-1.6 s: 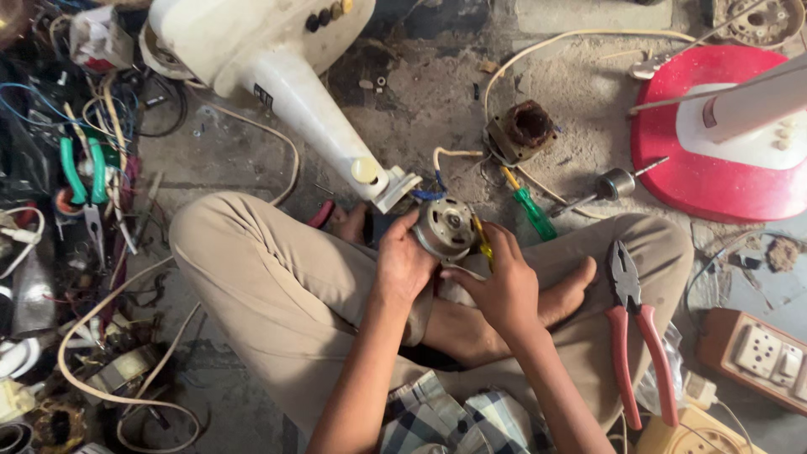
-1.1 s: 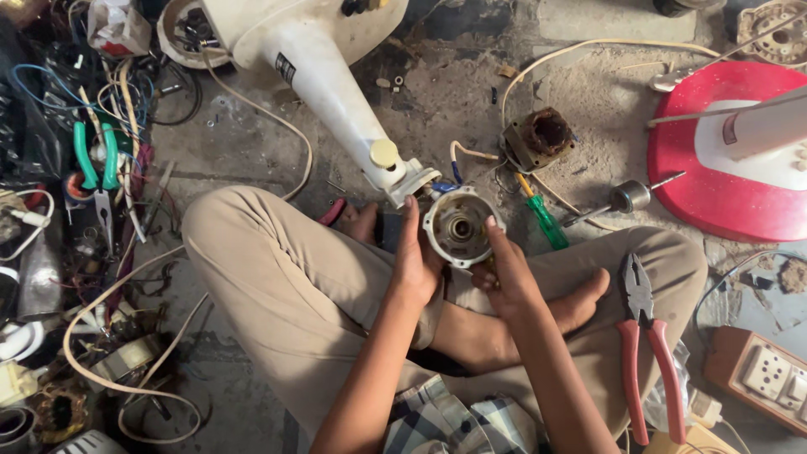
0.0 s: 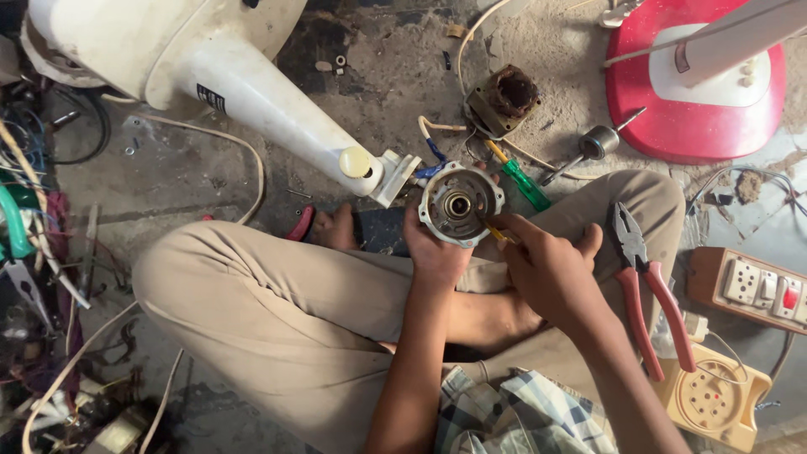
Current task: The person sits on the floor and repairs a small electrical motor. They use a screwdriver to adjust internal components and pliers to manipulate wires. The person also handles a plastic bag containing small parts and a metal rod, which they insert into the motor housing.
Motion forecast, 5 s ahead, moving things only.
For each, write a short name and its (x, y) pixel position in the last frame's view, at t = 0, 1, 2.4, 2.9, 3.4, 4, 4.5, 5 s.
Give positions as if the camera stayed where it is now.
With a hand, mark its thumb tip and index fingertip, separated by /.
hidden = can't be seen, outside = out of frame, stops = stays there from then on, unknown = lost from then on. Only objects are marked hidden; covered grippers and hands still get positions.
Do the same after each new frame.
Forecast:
yellow screwdriver: (496, 232) hidden (481, 254) (496, 244) hidden hidden (459, 198) (602, 226)
brass spring retainer ring: (458, 204) (464, 207) (461, 207) (464, 205) (468, 202) (460, 208) (462, 206) (583, 253)
left hand: (419, 191)/(461, 168) (423, 197)/(450, 183) (422, 192)/(447, 177) (426, 192)/(448, 177) stops
right hand: (511, 253)/(496, 222) (477, 247)/(467, 235) (480, 267)/(495, 234) (501, 260)/(496, 238) (503, 241)/(460, 207) (478, 221)/(457, 217) (461, 221)/(456, 181) (580, 257)/(587, 249)

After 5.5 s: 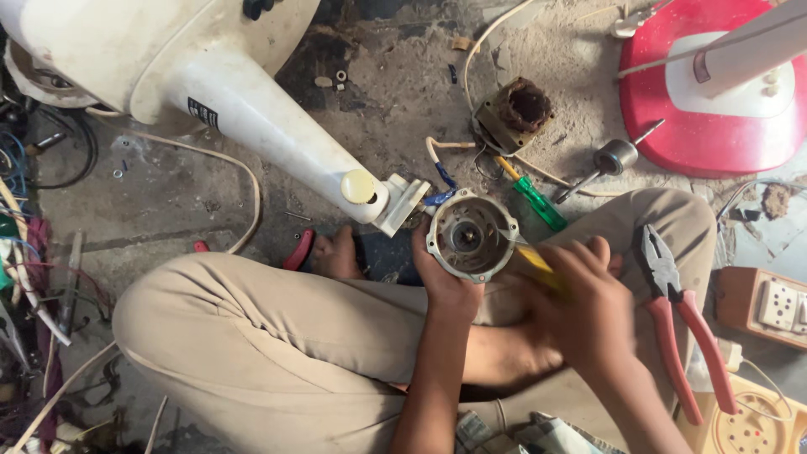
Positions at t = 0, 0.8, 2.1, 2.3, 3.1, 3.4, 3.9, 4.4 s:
round metal motor housing: (472, 236) (475, 228) (444, 197) (449, 199) (478, 194) stops
yellow screwdriver: (536, 261) (557, 203) (500, 208) (519, 207) (617, 305) (607, 341) (608, 228) (767, 280)
brass spring retainer ring: (596, 304) (586, 338) stops
left hand: (422, 220)/(449, 201) (424, 217)/(457, 196) (376, 217)/(399, 202) (400, 225)/(411, 215) (537, 299)/(529, 291) (530, 295)/(520, 277) (523, 308)/(512, 277) (524, 235)/(527, 233)
right hand: (523, 283)/(540, 246) (542, 207)/(553, 190) (499, 218)/(501, 198) (516, 222)/(521, 204) (610, 324)/(628, 300) (583, 348)/(606, 325) (581, 222)/(589, 211) (739, 291)/(742, 310)

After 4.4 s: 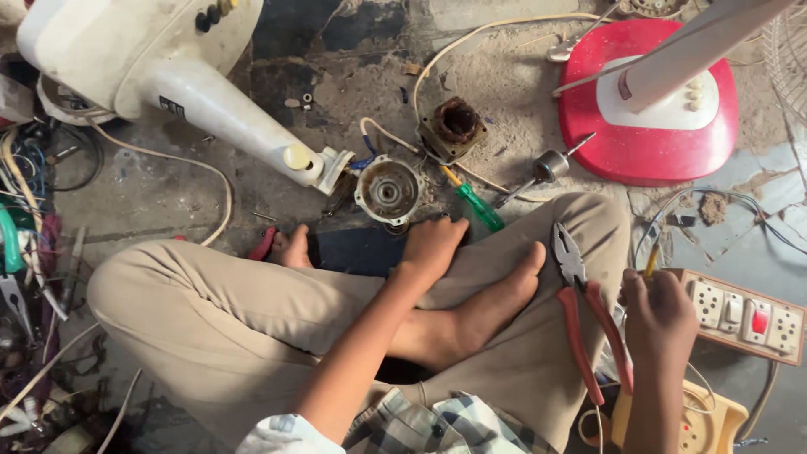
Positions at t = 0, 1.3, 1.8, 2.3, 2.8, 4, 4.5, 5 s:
clear plastic bag of small parts: (613, 353) (613, 353) (613, 353) (613, 353) (613, 353) (476, 308) (480, 286) (397, 264)
small dark bushing: hidden (354, 210) (373, 214) (411, 241) hidden hidden hidden hidden
left hand: (452, 232)/(455, 230) (361, 214)/(357, 208) (373, 215)/(370, 208) (408, 240)/(411, 237) (421, 237)/(416, 230) (482, 301)/(488, 280) (451, 279)/(453, 264) (367, 243)/(365, 225)
right hand: (631, 275)/(639, 294) (485, 238)/(487, 218) (447, 212)/(446, 202) (451, 201)/(441, 190) (649, 282)/(626, 278) (566, 338)/(563, 308) (548, 298)/(541, 295) (458, 299)/(457, 294)

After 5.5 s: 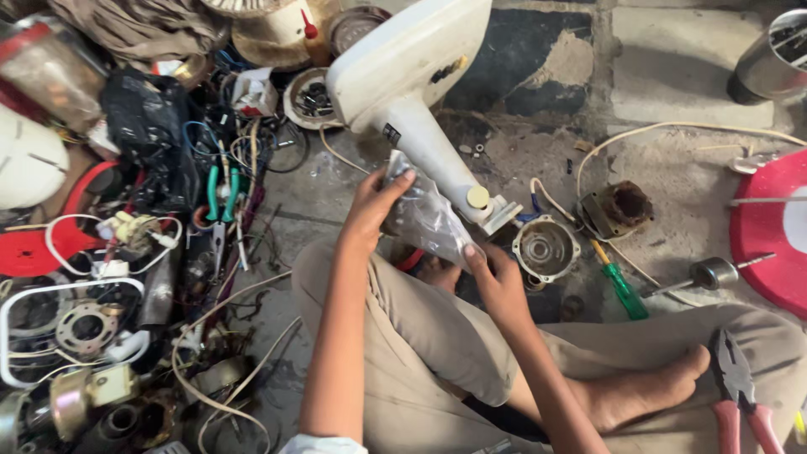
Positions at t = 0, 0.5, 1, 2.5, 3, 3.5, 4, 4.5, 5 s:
clear plastic bag of small parts: (425, 214) (451, 246) (480, 301) (403, 203) (386, 194) (402, 212) (382, 198) stops
left hand: (410, 179)/(409, 172) (459, 228)/(452, 213) (438, 276)/(430, 266) (397, 177)/(372, 173) (403, 219)/(396, 208) (396, 207)/(378, 201) (381, 215)/(378, 204) (388, 223)/(380, 206) (386, 216)/(379, 199)
right hand: (470, 252)/(468, 252) (482, 255)/(495, 248) (681, 328)/(669, 323) (415, 212)/(414, 229) (403, 229)/(401, 229) (450, 242)/(443, 235) (440, 241)/(443, 231) (397, 212)/(393, 205) (399, 219)/(400, 207)

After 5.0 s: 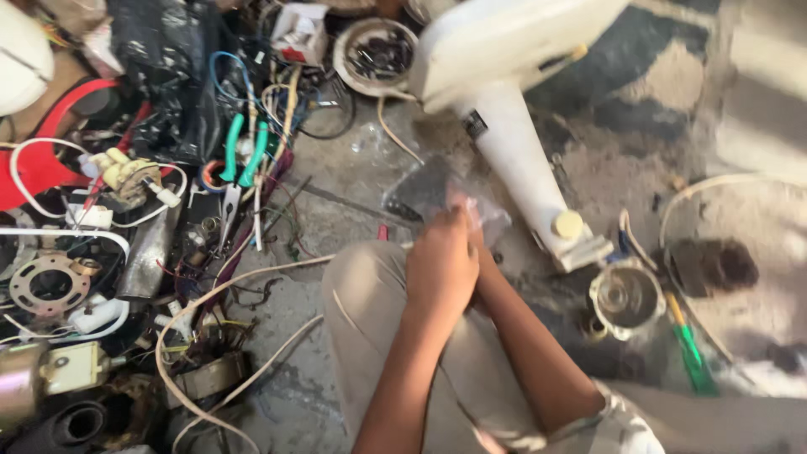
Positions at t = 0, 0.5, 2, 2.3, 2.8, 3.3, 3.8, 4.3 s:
clear plastic bag of small parts: (441, 195) (443, 197) (469, 215) (469, 215) (478, 212) (478, 226) stops
metal rotor with shaft: (797, 369) (797, 369) (797, 369) (797, 369) (797, 369) outside (779, 304) (580, 315)
small metal bushing: hidden hidden (582, 356) (611, 361) (598, 363) (630, 369) (665, 376) (706, 384)
left hand: (467, 234)/(462, 210) (476, 228)/(471, 216) (556, 327)/(576, 336) (528, 290)/(535, 287) (481, 239)/(475, 224) outside outside/(801, 288) (599, 317)/(590, 295)
right hand: (442, 216)/(445, 201) (455, 213)/(453, 206) (578, 380)/(585, 360) (610, 372)/(608, 353) (592, 368)/(592, 351) (607, 369)/(606, 351) (642, 373)/(636, 356) (715, 399)/(720, 380)

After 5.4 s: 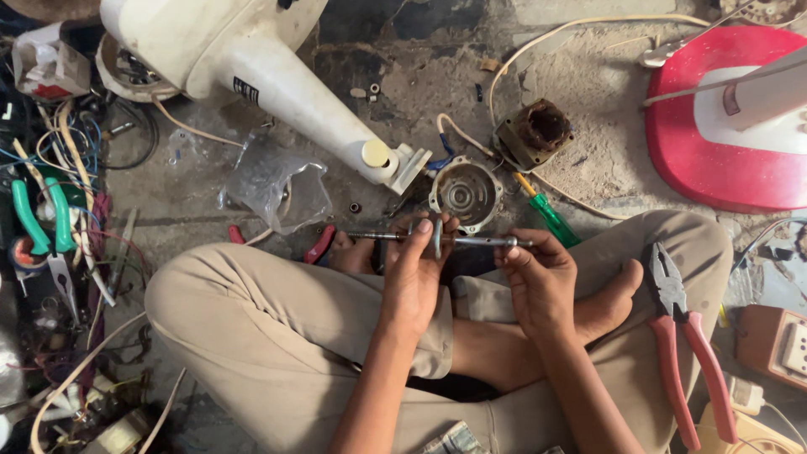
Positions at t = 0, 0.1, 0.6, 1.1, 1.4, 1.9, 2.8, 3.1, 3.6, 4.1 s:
small metal bushing: (511, 242) (510, 239) (498, 257) hidden hidden hidden (458, 248) (463, 254) stops
right hand: (513, 248)/(515, 232) (512, 244)/(516, 236) (496, 255)/(495, 245) (496, 249)/(505, 274) (492, 245)/(488, 282) (486, 268)/(503, 272) (469, 264)/(473, 245) (463, 271)/(472, 250) stops

